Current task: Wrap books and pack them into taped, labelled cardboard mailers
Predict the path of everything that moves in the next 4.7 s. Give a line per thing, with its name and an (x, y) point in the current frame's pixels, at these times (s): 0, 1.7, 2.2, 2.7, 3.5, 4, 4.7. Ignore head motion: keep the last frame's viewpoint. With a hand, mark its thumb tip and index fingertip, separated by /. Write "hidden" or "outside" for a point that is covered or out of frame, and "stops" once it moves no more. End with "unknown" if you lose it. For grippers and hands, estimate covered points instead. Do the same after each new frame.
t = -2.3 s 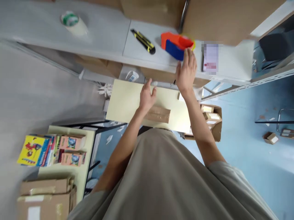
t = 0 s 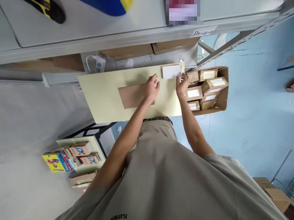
white adhesive label: (172, 71) (155, 72) (155, 72) (137, 66) (122, 96) (102, 97) (71, 112)
right hand: (179, 74)/(180, 72) (161, 61)/(161, 73) (161, 65)/(162, 74) (161, 65)/(163, 73) (124, 96)/(135, 99) (103, 98)/(117, 99) (86, 108)/(100, 102)

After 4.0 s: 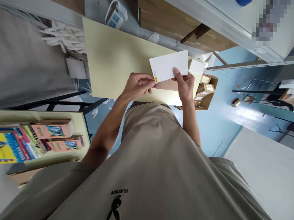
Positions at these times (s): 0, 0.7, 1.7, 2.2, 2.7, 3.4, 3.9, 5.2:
white adhesive label: (169, 66) (127, 69) (119, 71) (123, 67) (145, 75) (176, 83) (172, 86) (164, 79)
left hand: (159, 81)/(153, 84) (135, 78)/(132, 81) (125, 81)/(124, 82) unknown
right hand: (173, 67)/(171, 74) (141, 71)/(147, 71) (121, 77)/(127, 81) (129, 68)/(138, 77) (151, 76)/(154, 82) (166, 94)/(165, 96) (184, 85)/(181, 87) (172, 78)/(172, 82)

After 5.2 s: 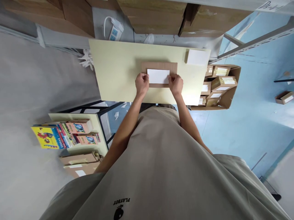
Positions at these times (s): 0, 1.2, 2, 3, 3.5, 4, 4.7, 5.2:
small taped cardboard mailer: (159, 74) (159, 74) (159, 74) (160, 73) (159, 74) (159, 76) (166, 96) (168, 99)
left hand: (149, 73)/(147, 76) (148, 75)/(148, 76) (149, 73)/(147, 76) (148, 75)/(148, 77) (150, 82)/(144, 77) (151, 82)/(145, 78) (153, 97)/(151, 89) (155, 93)/(151, 90)
right hand: (168, 75)/(169, 79) (166, 80)/(168, 80) (156, 72)/(158, 72) (152, 75)/(153, 74) unknown

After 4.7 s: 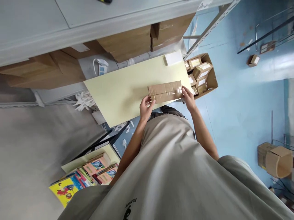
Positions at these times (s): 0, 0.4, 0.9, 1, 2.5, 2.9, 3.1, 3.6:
small taped cardboard mailer: (165, 92) (167, 96) (196, 84) (206, 82) hidden hidden hidden hidden
left hand: (155, 99)/(150, 95) (154, 97)/(150, 96) (182, 87)/(178, 87) (195, 85)/(191, 86) (160, 136)/(159, 133) (133, 190)/(137, 184) (130, 195)/(133, 188) (95, 215)/(101, 207)
right hand: (182, 88)/(178, 86) (178, 93)/(176, 93) (202, 84)/(201, 90) (212, 80)/(211, 88) (160, 117)/(156, 110) (121, 177)/(121, 164) (113, 186)/(115, 172) (81, 210)/(91, 190)

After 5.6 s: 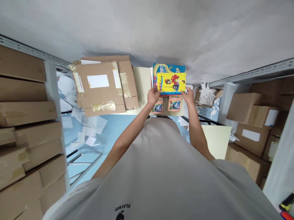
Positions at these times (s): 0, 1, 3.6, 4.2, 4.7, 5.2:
yellow cartoon book: (171, 83) (166, 103) (166, 103) (167, 103) (163, 101) (110, 80)
blue banana book: (169, 69) (169, 77) (170, 75) (168, 80) stops

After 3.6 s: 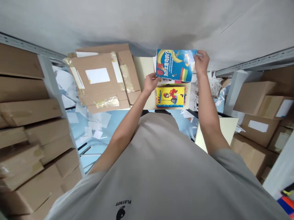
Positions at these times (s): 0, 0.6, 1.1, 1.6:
yellow cartoon book: (170, 97) (171, 97) (169, 95) (111, 73)
blue banana book: (176, 65) (173, 71) stops
left hand: (161, 78)/(159, 76) (162, 97)/(160, 96) (158, 95)/(156, 91) (103, 61)/(100, 53)

